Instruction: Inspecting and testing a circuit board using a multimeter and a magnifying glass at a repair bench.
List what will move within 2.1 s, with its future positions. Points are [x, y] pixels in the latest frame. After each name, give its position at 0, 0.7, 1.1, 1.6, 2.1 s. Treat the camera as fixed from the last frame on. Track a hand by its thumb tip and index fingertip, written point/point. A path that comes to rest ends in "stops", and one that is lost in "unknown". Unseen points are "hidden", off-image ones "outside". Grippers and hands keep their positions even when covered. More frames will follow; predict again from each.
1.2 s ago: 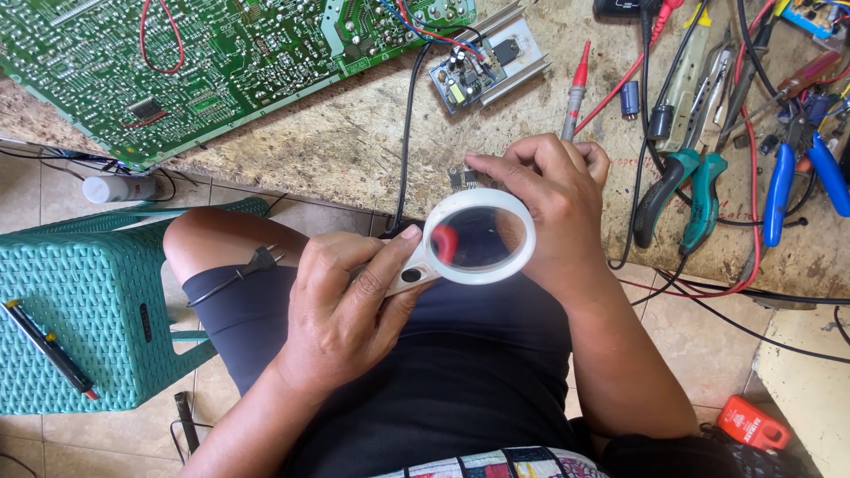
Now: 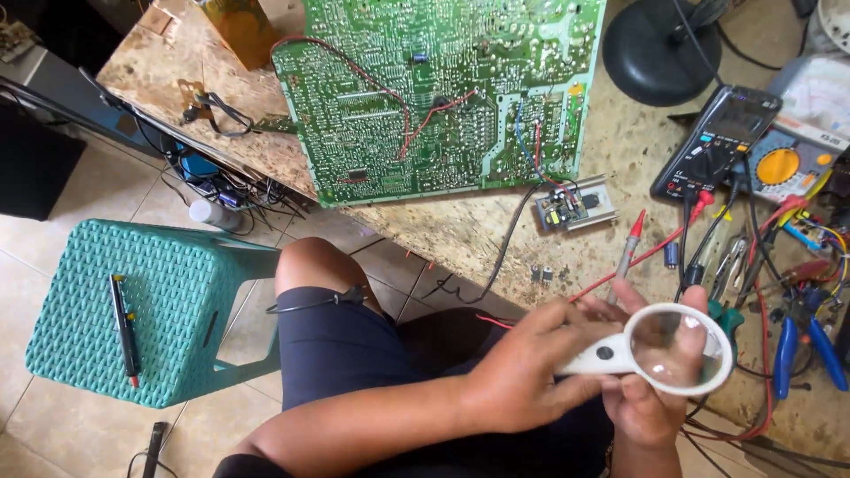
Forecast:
white magnifying glass: [656, 351] [661, 332] [656, 327] [657, 323] [656, 316]
small black transistors: [542, 275] [542, 278] [441, 222] [303, 145] [147, 58]
left hand: [609, 385]/[618, 328] [540, 303]/[541, 264] [548, 291]/[540, 276] [541, 294]/[539, 287] [143, 55]/[133, 51]
right hand: [628, 382]/[694, 297] [641, 340]/[699, 287] [638, 333]/[695, 285] [645, 324]/[700, 281] [646, 314]/[698, 275]

